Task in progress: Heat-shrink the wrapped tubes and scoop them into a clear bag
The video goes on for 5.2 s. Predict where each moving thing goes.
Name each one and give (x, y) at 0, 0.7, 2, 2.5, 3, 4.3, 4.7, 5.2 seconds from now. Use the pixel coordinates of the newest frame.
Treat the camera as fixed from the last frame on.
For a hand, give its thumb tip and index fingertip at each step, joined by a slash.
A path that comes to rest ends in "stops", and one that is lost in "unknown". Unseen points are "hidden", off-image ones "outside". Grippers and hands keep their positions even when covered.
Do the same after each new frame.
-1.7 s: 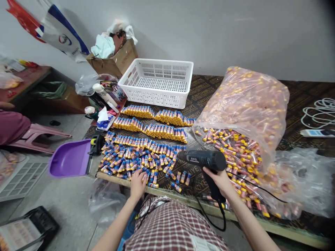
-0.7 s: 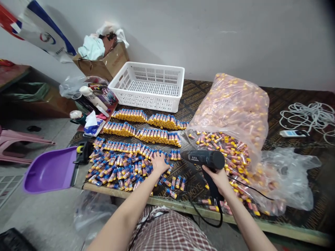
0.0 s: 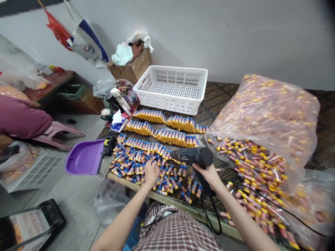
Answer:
black heat gun: (196, 158) (233, 171) (183, 163) (178, 181) (207, 217) (193, 161) (165, 147) (143, 140)
left hand: (158, 166)/(159, 163) (169, 155)/(165, 148) (148, 165)/(148, 160) (130, 185)/(131, 179) (133, 189)/(134, 184) (127, 210)/(128, 208) (121, 195)/(123, 193) (115, 192)/(118, 190)
right hand: (194, 165)/(195, 158) (230, 178)/(231, 177) (178, 172)/(182, 165) (173, 192)/(177, 182) (204, 232)/(210, 217) (191, 168)/(192, 161) (161, 153)/(164, 149) (139, 146)/(143, 142)

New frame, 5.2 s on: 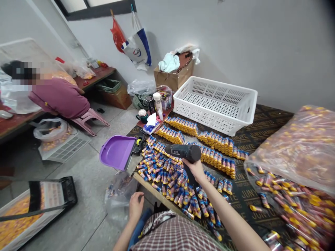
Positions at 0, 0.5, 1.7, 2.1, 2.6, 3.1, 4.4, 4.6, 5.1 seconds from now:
black heat gun: (186, 153) (244, 191) (294, 222) (306, 233) (288, 221) (228, 180) (169, 140) (173, 142) (211, 168)
left hand: (143, 197)/(144, 195) (151, 197)/(151, 196) (184, 203)/(183, 200) (188, 205)/(187, 203) (157, 195)/(157, 194) (143, 170)/(144, 170) (135, 159)/(137, 159) (137, 154)/(140, 154) (155, 152)/(158, 153)
right hand: (183, 160)/(184, 156) (243, 198)/(240, 194) (292, 231)/(285, 224) (301, 238)/(295, 234) (281, 228)/(283, 223) (219, 186)/(225, 183) (165, 145)/(169, 143) (168, 146)/(172, 144) (203, 171)/(210, 170)

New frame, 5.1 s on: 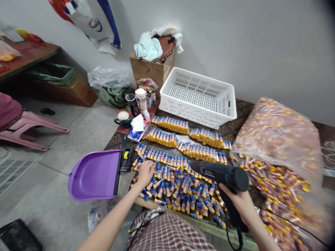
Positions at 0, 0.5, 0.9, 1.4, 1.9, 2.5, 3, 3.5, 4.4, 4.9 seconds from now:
black heat gun: (224, 176) (261, 203) (233, 185) (205, 170) (227, 181) (283, 203) hidden hidden outside outside
small bunch of blue-wrapped tubes: (246, 179) (246, 179) (246, 179) (246, 179) (246, 179) (246, 179) (246, 179) (248, 180) (217, 178) hidden
left hand: (153, 166)/(156, 166) (191, 168)/(190, 162) (163, 168)/(164, 165) (148, 179)/(150, 177) (147, 178)/(148, 176) (184, 213)/(180, 209) (235, 196)/(233, 189) (254, 187)/(256, 185) (231, 188)/(229, 179) (277, 200)/(272, 190)
right hand: (220, 184)/(221, 177) (254, 209)/(253, 204) (230, 192)/(229, 184) (203, 177)/(201, 169) (225, 190)/(223, 181) (287, 212)/(280, 209) unknown

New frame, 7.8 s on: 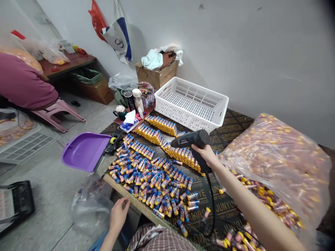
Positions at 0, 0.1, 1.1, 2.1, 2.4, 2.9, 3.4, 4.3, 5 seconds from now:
black heat gun: (194, 142) (190, 139) (256, 192) (286, 211) (259, 191) (230, 164) (254, 181) (216, 158) (208, 169)
left hand: (129, 201)/(129, 200) (128, 201)/(128, 199) (141, 202)/(139, 198) (204, 172)/(203, 163) (176, 186)/(177, 178) (169, 170)/(169, 168) (191, 153)/(186, 148) (146, 179)/(146, 177) (160, 157)/(160, 155)
right hand: (192, 145)/(192, 143) (187, 143)/(188, 142) (257, 197)/(252, 197) (292, 218)/(279, 212) (261, 197)/(254, 194) (230, 169)/(226, 167) (251, 186)/(247, 182) (215, 164)/(213, 162) (207, 175)/(207, 169)

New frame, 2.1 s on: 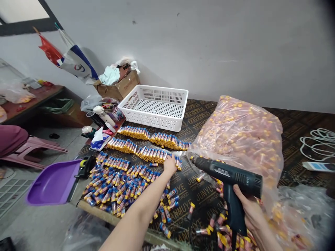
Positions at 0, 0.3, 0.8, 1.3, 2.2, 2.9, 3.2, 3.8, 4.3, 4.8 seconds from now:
black heat gun: (231, 181) (211, 169) (182, 153) (203, 162) (170, 151) (163, 163) (177, 176) (164, 171) (203, 165) (163, 150)
left hand: (174, 166)/(173, 158) (148, 190)/(150, 181) (138, 176)/(140, 174) (159, 153)/(155, 149) (116, 193)/(117, 191) (129, 165)/(130, 164) (146, 153)/(145, 151) (127, 169)/(126, 170) (139, 161)/(139, 161) (98, 191)/(99, 191)
right hand: (232, 184)/(231, 183) (210, 175)/(210, 174) (180, 158)/(181, 157) (199, 167)/(201, 165) (167, 157)/(170, 155) (160, 169)/(164, 164) (172, 182)/(177, 180) (161, 180)/(164, 173) (198, 170)/(201, 167) (159, 155)/(163, 154)

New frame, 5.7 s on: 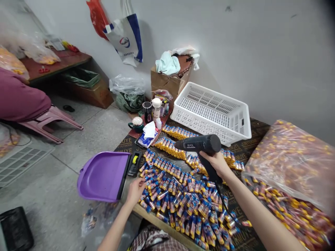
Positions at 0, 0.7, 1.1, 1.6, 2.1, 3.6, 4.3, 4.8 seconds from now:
black heat gun: (202, 146) (242, 162) (224, 157) (208, 149) (206, 161) (180, 136) (228, 154) (210, 147)
left hand: (145, 183)/(146, 182) (187, 147)/(183, 144) (173, 163)/(174, 158) (172, 145)/(166, 136) (172, 146)/(170, 138) (154, 174)/(154, 171) (184, 149)/(182, 147) (174, 168)/(171, 164)
right hand: (200, 152)/(201, 150) (237, 166)/(237, 163) (222, 161)/(222, 159) (207, 155)/(206, 154) (205, 166)/(204, 160) (180, 143)/(179, 139) (226, 160)/(225, 154) (208, 152)/(207, 148)

